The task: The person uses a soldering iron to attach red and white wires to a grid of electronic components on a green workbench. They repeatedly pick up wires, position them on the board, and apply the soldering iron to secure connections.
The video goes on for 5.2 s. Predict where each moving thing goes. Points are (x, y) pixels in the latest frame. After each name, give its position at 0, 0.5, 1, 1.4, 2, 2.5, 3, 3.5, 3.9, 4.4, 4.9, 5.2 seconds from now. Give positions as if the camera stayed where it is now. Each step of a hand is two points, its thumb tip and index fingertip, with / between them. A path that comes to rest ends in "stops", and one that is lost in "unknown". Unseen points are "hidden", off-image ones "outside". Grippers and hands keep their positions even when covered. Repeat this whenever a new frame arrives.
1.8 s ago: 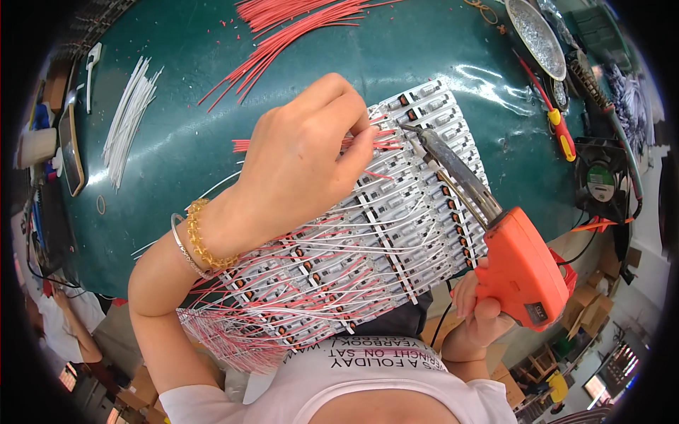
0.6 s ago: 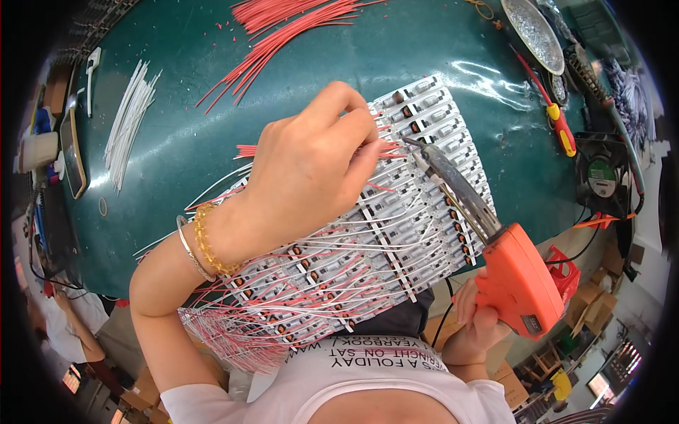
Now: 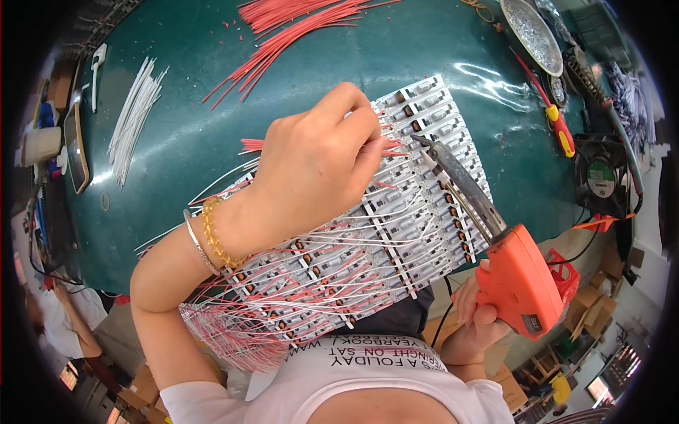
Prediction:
orange soldering gun: (513, 259) (515, 270) (516, 272) (503, 265) (519, 273) (509, 277) (514, 279) (518, 288) (504, 288) (514, 290) (519, 292) (519, 292)
small bunch of red wires: (359, 148) (364, 164) (366, 165) (364, 163) (356, 165) (368, 179) (366, 179) (370, 192) (372, 192) (376, 192) (269, 181) (265, 184)
left hand: (373, 141)/(365, 138) (375, 158)/(368, 156) (375, 155)/(371, 156) (374, 156)/(368, 156) (381, 165)/(379, 158) (381, 175)/(376, 171) (379, 174)/(374, 170) (387, 188)/(387, 183) (386, 188)/(382, 185) (385, 188)/(383, 184) (380, 198)/(393, 191) (366, 190)/(381, 182)
right hand: (486, 317)/(488, 256) (493, 327)/(488, 265) (487, 328)/(490, 268) (476, 323)/(481, 270) (490, 331)/(491, 266) (477, 330)/(485, 275) (483, 335)/(488, 273) (487, 339)/(489, 281) (468, 337)/(472, 301) (482, 337)/(488, 281) (496, 341)/(489, 280) (497, 341)/(489, 279)

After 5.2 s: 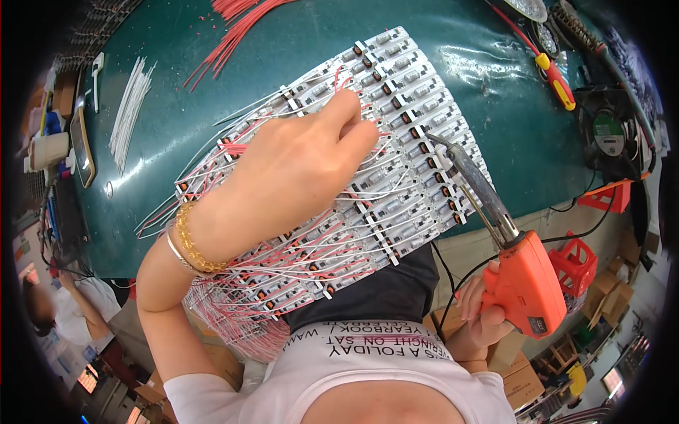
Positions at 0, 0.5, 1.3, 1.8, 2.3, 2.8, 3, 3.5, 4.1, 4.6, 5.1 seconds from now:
orange soldering gun: (524, 263) (513, 269) (521, 272) (522, 275) (502, 261) (510, 272) (509, 271) (517, 283) (502, 288) (527, 275) (526, 262)
small bunch of red wires: (238, 149) (369, 156) (376, 155) (378, 156) (391, 143) (392, 142) (393, 141) (398, 171) (400, 167) hidden hidden
left hand: (341, 150)/(354, 140) (368, 152)/(367, 149) (377, 162)/(372, 154) (376, 160)/(375, 149) (378, 147)/(372, 145) (378, 149)/(369, 147) (378, 149)/(370, 148) (380, 165)/(377, 166) (384, 170)/(376, 171) (384, 146)/(376, 133) outside
right hand: (499, 320)/(491, 249) (481, 326)/(483, 265) (491, 328)/(492, 262) (493, 329)/(491, 260) (476, 315)/(474, 263) (466, 323)/(473, 285) (473, 324)/(485, 261) (485, 331)/(482, 273) (465, 311)/(463, 303) (494, 324)/(497, 260) (494, 304)/(495, 249)

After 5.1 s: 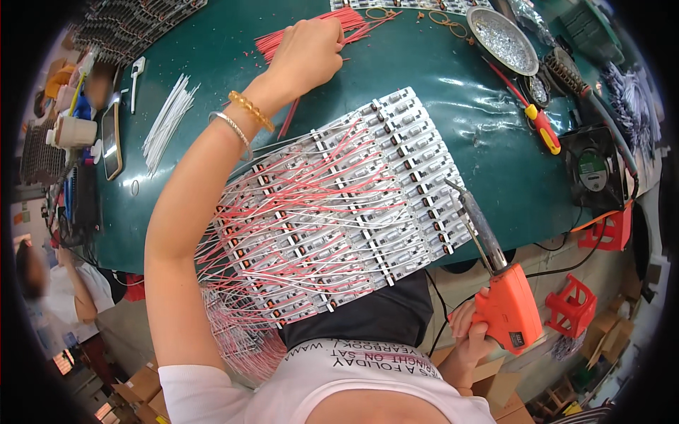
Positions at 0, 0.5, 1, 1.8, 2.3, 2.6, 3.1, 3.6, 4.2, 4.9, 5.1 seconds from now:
orange soldering gun: (509, 290) (506, 291) (508, 288) (517, 289) (512, 320) (495, 316) (494, 317) (496, 321) (506, 331) stops
small bunch of red wires: hidden hidden (307, 40) (349, 26) (371, 224) (369, 226) (368, 229) (369, 228) (374, 242) (397, 246) (399, 244)
left hand: (335, 47)/(330, 41) (304, 71)/(302, 53) (296, 50)/(294, 45) (309, 70)/(304, 67) (382, 220)/(375, 218) (380, 219)/(374, 218) (376, 220)/(371, 219) (377, 219)/(372, 218) (384, 229)/(382, 227) stops
right hand: (478, 327)/(482, 280) (475, 329)/(482, 283) (478, 326)/(483, 283) (486, 329)/(488, 281) (480, 365)/(479, 302) (461, 362)/(462, 322) (463, 359)/(452, 343) (460, 359)/(452, 354) (471, 375)/(474, 319) (459, 368)/(457, 341) (462, 372)/(477, 316)

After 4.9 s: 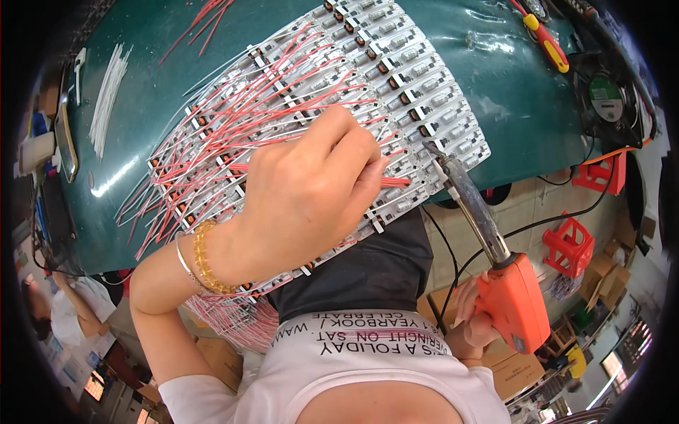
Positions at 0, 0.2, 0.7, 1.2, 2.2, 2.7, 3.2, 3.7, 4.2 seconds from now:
orange soldering gun: (513, 282) (519, 280) (522, 291) (524, 290) (525, 291) (517, 298) (515, 298) (511, 296) (523, 298)
small bunch of red wires: (384, 181) (387, 177) (393, 192) (391, 181) (398, 181) (402, 190) (401, 191) (401, 190) (366, 190)
left hand: (365, 162)/(362, 161) (367, 166)/(368, 157) (374, 181)/(372, 175) (371, 176)/(368, 175) (375, 172)/(375, 169) (380, 186)/(378, 182) (380, 186)/(378, 183) (383, 186)/(379, 182) (390, 186)/(390, 182)
right hand: (474, 328)/(466, 292) (478, 333)/(488, 263) (486, 347)/(489, 269) (488, 343)/(487, 270) (489, 340)/(493, 268) (487, 346)/(480, 300) (482, 331)/(465, 323) (480, 334)/(465, 323) (487, 348)/(491, 278)

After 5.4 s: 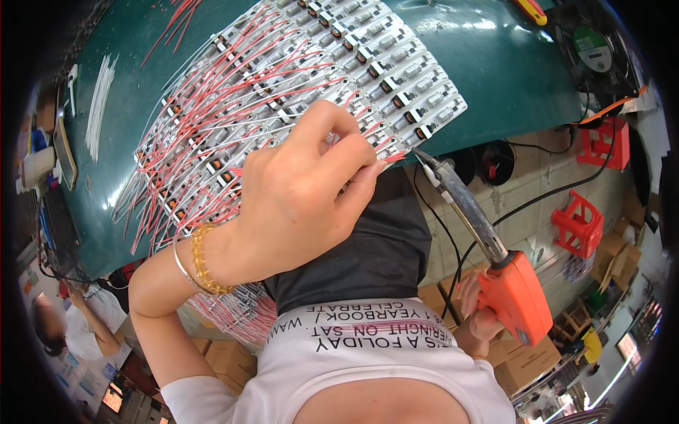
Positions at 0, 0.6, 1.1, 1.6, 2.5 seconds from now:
orange soldering gun: (512, 279) (512, 277) (553, 258) hidden (618, 96)
white circuit board panel: (297, 112) (297, 112) (297, 112) (297, 112) (290, 126)
small bunch of red wires: (388, 160) (385, 159) (377, 159) (163, 22) (191, 13)
left hand: (365, 166)/(364, 160) (358, 167)/(357, 161) (342, 161)/(345, 152) (154, 30)/(166, 37) (267, 48)/(241, 38)
right hand: (483, 317)/(468, 308) (483, 317)/(468, 307) (509, 299)/(529, 222) (564, 15)/(560, 44) (583, 113)/(583, 83)

